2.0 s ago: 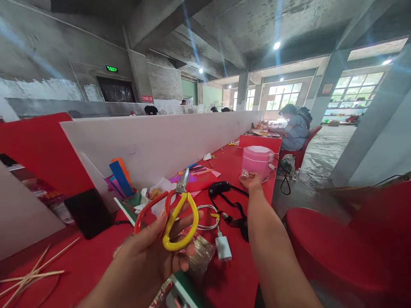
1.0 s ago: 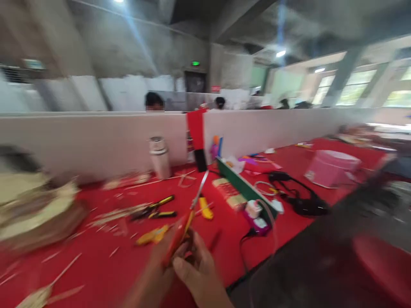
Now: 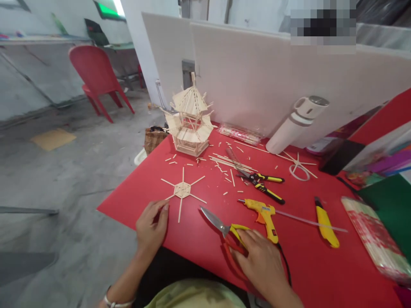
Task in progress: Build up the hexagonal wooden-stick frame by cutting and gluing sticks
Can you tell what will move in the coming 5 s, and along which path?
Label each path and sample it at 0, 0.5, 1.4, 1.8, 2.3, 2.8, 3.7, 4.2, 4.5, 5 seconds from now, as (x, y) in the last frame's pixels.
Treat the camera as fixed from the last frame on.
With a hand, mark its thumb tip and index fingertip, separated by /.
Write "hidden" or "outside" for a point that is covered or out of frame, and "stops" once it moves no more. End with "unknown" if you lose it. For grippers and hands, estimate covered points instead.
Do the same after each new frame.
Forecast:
scissors with red and yellow handles: (230, 234) (223, 236) (221, 232) (221, 232) (221, 232) (221, 232) (221, 232) (221, 232) (219, 232) (217, 231)
yellow hot glue gun: (263, 213) (263, 213) (263, 213) (263, 213) (263, 213) (263, 213) (270, 212) (276, 217) stops
left hand: (167, 207)/(170, 204) (165, 210)/(168, 204) (195, 220)/(197, 224) (200, 223)/(200, 231) (199, 222)/(199, 230) (160, 207)/(165, 202) (154, 210)/(159, 206) (128, 217)/(130, 208) (155, 206)/(159, 205) (165, 202)/(164, 203)
right hand: (235, 245)/(233, 233) (230, 248)/(227, 235) (202, 227)/(195, 224) (206, 225)/(199, 230) (202, 226)/(195, 229) (155, 271)/(144, 268) (280, 232)/(285, 222) (238, 229)/(238, 216) (230, 237)/(226, 228) (216, 228)/(214, 221)

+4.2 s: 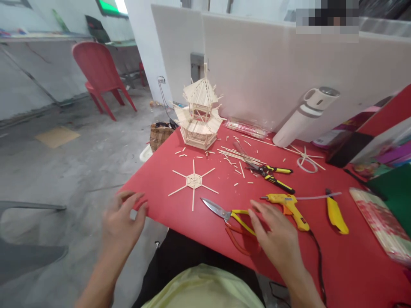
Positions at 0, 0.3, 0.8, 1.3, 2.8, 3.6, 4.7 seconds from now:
scissors with red and yellow handles: (232, 220) (231, 220) (229, 218) (225, 218) (225, 190) (216, 189) (240, 225)
left hand: (144, 203)/(145, 195) (170, 193)/(172, 193) (177, 191)/(176, 193) (174, 192)/(175, 195) (182, 180)/(184, 185) (182, 181)/(184, 184) (136, 214)/(141, 216)
right hand: (253, 214)/(251, 203) (244, 222)/(240, 214) (230, 213)/(227, 208) (209, 195)/(202, 188) (223, 196)/(220, 181) (212, 196)/(212, 184) (235, 215)/(235, 218)

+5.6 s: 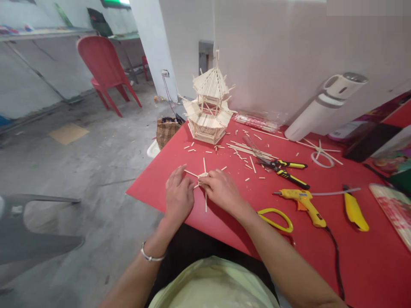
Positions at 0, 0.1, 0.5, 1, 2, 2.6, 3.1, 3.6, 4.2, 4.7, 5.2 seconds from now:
left hand: (191, 184)/(193, 186) (190, 183)/(192, 186) (189, 183)/(191, 186) (190, 183)/(193, 187) (185, 180)/(185, 185) (169, 189)/(173, 192) (162, 190)/(171, 186) (154, 188)/(163, 181) (150, 189)/(162, 182) (155, 193)/(161, 185) (152, 195)/(163, 188)
right hand: (203, 183)/(202, 187) (202, 183)/(202, 188) (195, 183)/(197, 186) (202, 181)/(201, 186) (191, 185)/(189, 181) (179, 189)/(174, 191) (173, 184)/(167, 189) (165, 179)/(160, 181) (165, 181)/(160, 179) (169, 185)/(169, 195) (169, 187)/(168, 196)

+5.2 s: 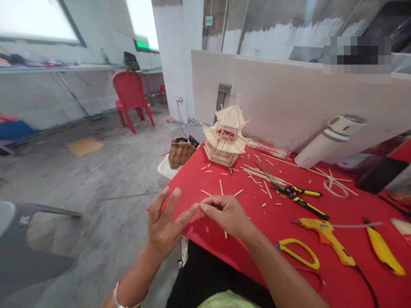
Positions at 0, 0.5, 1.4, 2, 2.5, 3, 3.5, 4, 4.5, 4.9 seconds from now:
hexagonal six-spoke stick frame: (223, 203) (223, 203) (223, 203) (223, 203) (223, 203) (223, 203) (229, 195) (253, 175) (254, 172) (249, 173)
left hand: (184, 212)/(199, 207) (189, 214)/(203, 210) (199, 205)/(202, 207) (222, 217)/(221, 219) (224, 229)/(219, 232) (207, 199)/(208, 200) (199, 189)/(199, 190) (223, 157)/(221, 157) (222, 158)/(225, 163) (232, 168)/(229, 175)
right hand: (202, 206)/(199, 215) (205, 208)/(203, 218) (198, 233)/(207, 246) (242, 220)/(242, 207) (225, 234)/(230, 227) (237, 218)/(237, 221) (252, 203)/(252, 208) (277, 193)/(270, 196) (275, 189)/(270, 198) (272, 191)/(267, 199)

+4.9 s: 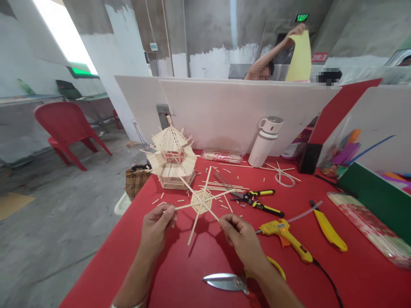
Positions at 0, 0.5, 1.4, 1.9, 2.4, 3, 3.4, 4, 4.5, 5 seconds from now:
hexagonal six-spoke stick frame: (202, 201) (201, 207) (197, 202) (194, 200) (195, 202) (189, 200) (186, 198) (184, 198) (185, 196) (181, 194)
left hand: (173, 208)/(174, 216) (176, 210)/(175, 222) (172, 206)/(172, 220) (171, 206)/(172, 217) (171, 208)/(172, 219) (163, 204)/(167, 214) (161, 204)/(165, 213) (160, 204)/(163, 213) (160, 204)/(164, 212) (156, 204)/(160, 211)
right hand: (221, 220)/(222, 229) (227, 217)/(225, 214) (249, 214)/(250, 233) outside (223, 195)/(222, 198) (222, 205)/(219, 204) (190, 221)/(188, 227) (208, 194)/(209, 182) (217, 196)/(221, 201) (230, 180)/(231, 197)

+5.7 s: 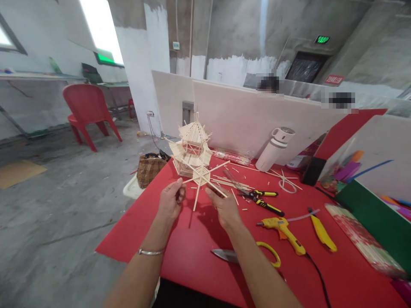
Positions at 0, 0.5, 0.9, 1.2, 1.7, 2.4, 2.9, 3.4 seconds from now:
scissors with red and yellow handles: (250, 259) (250, 259) (250, 259) (252, 261) (289, 270) stops
hexagonal six-spoke stick frame: (201, 175) (201, 175) (192, 167) (195, 167) (194, 169) (191, 173) (186, 167) (208, 178)
left hand: (183, 179)/(185, 187) (182, 179)/(185, 186) (177, 177)/(180, 184) (180, 177)/(182, 184) (178, 177)/(179, 187) (168, 181)/(169, 192) (165, 173)/(164, 184) (188, 183)/(185, 191)
right hand: (207, 191)/(208, 184) (201, 192)/(202, 191) (203, 221)/(213, 203) (245, 260)/(238, 245) (222, 265)/(231, 235) (208, 231)/(224, 213) (170, 239)/(182, 209) (144, 297)/(156, 260)

